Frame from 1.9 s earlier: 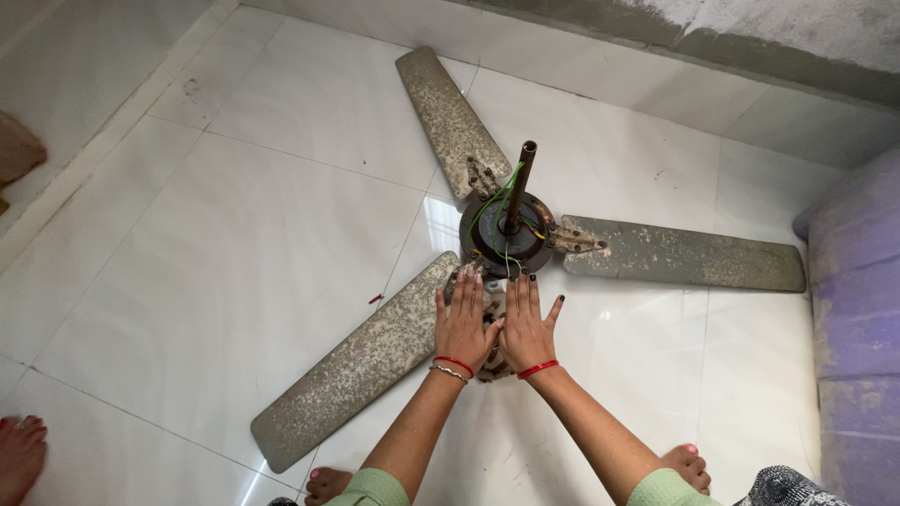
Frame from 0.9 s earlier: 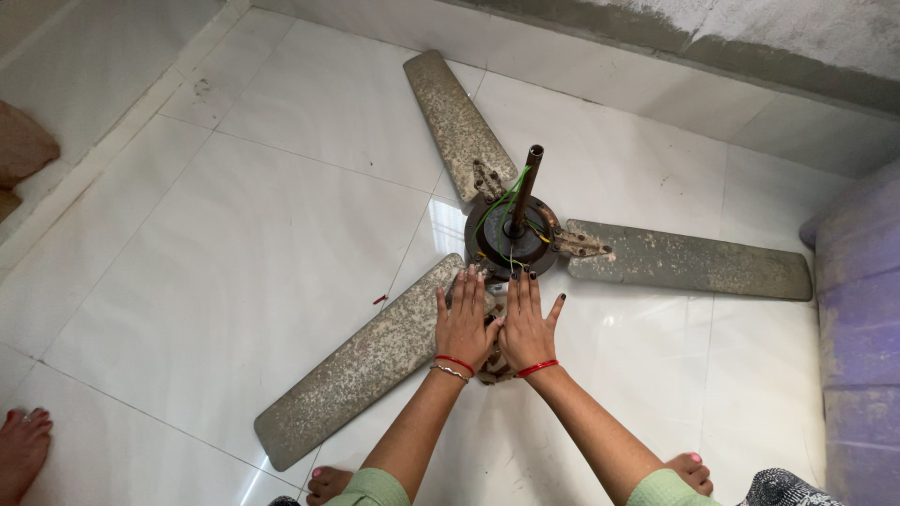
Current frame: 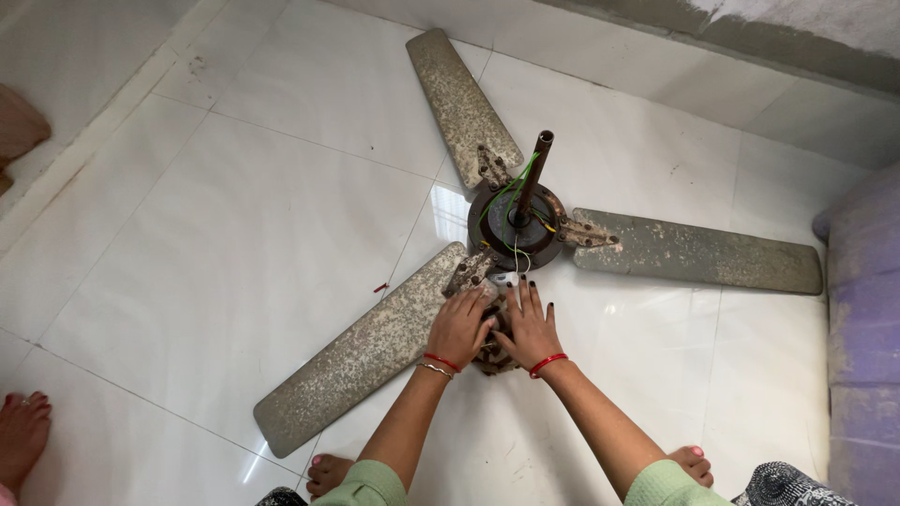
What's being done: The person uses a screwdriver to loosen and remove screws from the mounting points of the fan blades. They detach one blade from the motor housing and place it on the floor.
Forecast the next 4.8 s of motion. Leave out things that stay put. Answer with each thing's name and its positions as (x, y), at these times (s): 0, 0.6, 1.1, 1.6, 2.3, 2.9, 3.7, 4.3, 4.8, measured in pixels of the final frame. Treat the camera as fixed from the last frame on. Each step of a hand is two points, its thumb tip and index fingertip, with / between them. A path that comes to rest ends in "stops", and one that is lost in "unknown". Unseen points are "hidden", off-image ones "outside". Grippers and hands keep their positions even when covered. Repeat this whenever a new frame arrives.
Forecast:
yellow screwdriver: hidden (490, 346) (492, 343) (479, 317) (495, 291) (511, 265) (503, 255) stops
brown striped cloth: (494, 349) (537, 341) stops
left hand: (492, 320)/(487, 292) (472, 359)/(466, 341) (470, 349)/(469, 347) (478, 315)/(470, 309) (495, 319)/(470, 277) (450, 349)/(411, 278) (444, 356)/(413, 284) stops
right hand: (497, 335)/(511, 286) (555, 341)/(547, 332) (529, 328)/(521, 312) (497, 322)/(480, 298) (492, 309)/(482, 291) (529, 274)/(519, 255) (517, 253)/(509, 232) (516, 244)/(511, 244) (514, 256)/(511, 248)

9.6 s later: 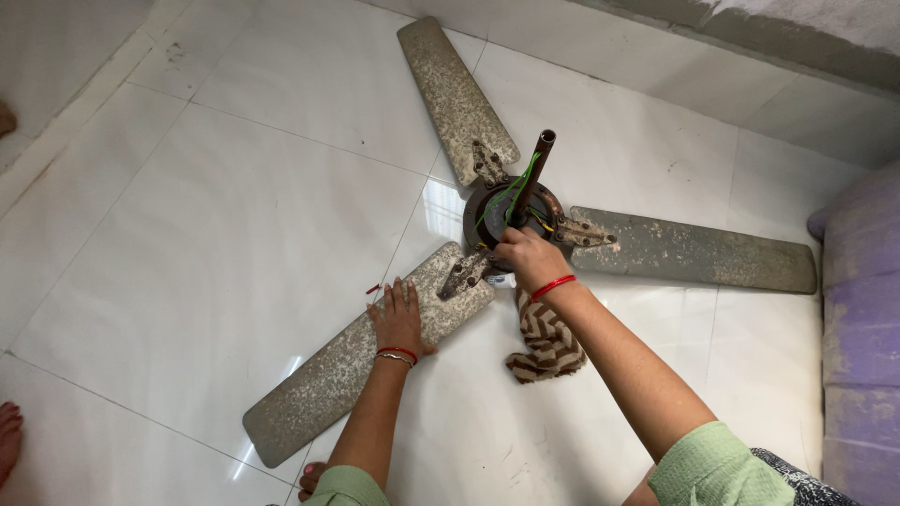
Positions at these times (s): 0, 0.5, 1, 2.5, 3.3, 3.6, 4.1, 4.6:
right hand: (514, 256)/(497, 252) (512, 246)/(528, 241) (518, 258)/(501, 247) (505, 250)/(514, 233) (509, 247)/(511, 238) (523, 249)/(504, 238) (513, 254)/(517, 249) (501, 261)/(498, 238)

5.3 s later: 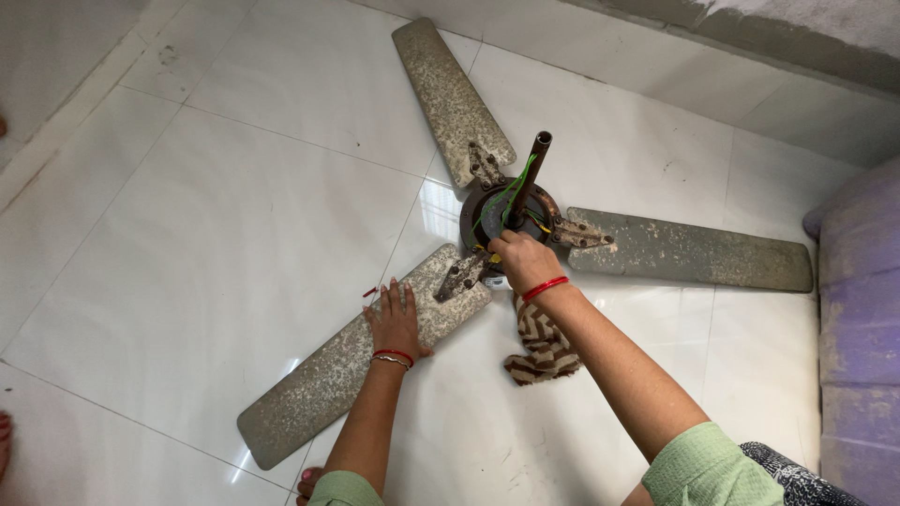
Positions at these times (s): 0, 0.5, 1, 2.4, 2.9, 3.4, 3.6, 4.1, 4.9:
yellow screwdriver: (495, 257) (511, 254) (528, 248) (491, 244) (487, 244) (485, 245) hidden hidden hidden
left hand: (434, 358)/(405, 282) (488, 284)/(465, 275) (493, 267)/(483, 265) (486, 324)/(472, 292) (463, 342)/(417, 272) (458, 343)/(420, 267) stops
right hand: (509, 253)/(496, 249) (520, 255)/(518, 244) (536, 250)/(537, 240) (511, 249)/(496, 241) (503, 244)/(493, 236) (500, 239)/(491, 232) (497, 240)/(487, 234) (493, 246)/(489, 240) (496, 238)/(494, 235)

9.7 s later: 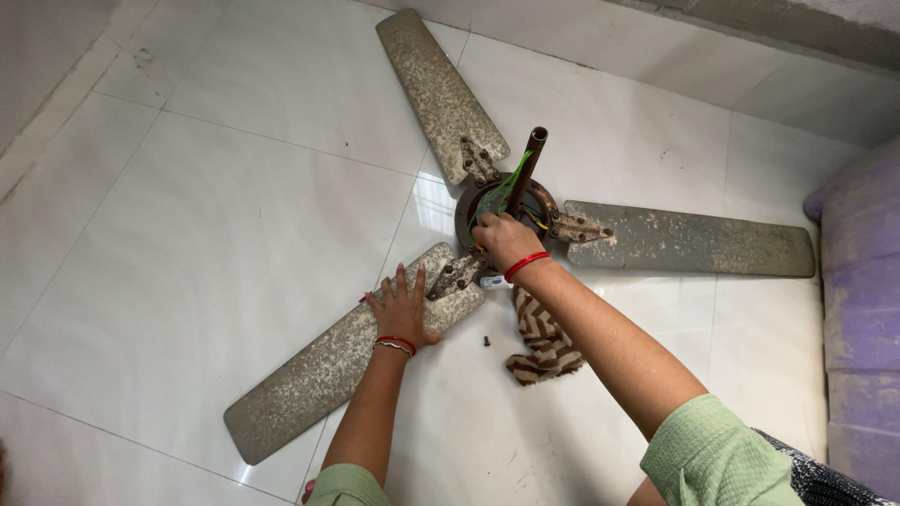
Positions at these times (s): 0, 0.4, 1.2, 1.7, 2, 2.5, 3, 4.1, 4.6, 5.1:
yellow screwdriver: (480, 249) hidden hidden hidden hidden hidden (481, 244) (484, 245) (512, 247) (523, 259)
left hand: (442, 343)/(419, 265) (442, 343)/(419, 265) (441, 343)/(418, 264) (440, 342)/(419, 264) (440, 342)/(419, 264) (439, 343)/(420, 263) (439, 343)/(421, 263) (447, 340)/(429, 267) (478, 259)/(461, 247) (476, 254)/(465, 251)
right hand: (490, 241)/(481, 239) (477, 242)/(487, 235) (488, 240)/(485, 235) (481, 239)/(485, 226) (491, 240)/(480, 241) (485, 240)/(487, 236) (484, 237)/(494, 232) (496, 241)/(480, 241) (525, 250)/(520, 240) (534, 262)/(530, 254)

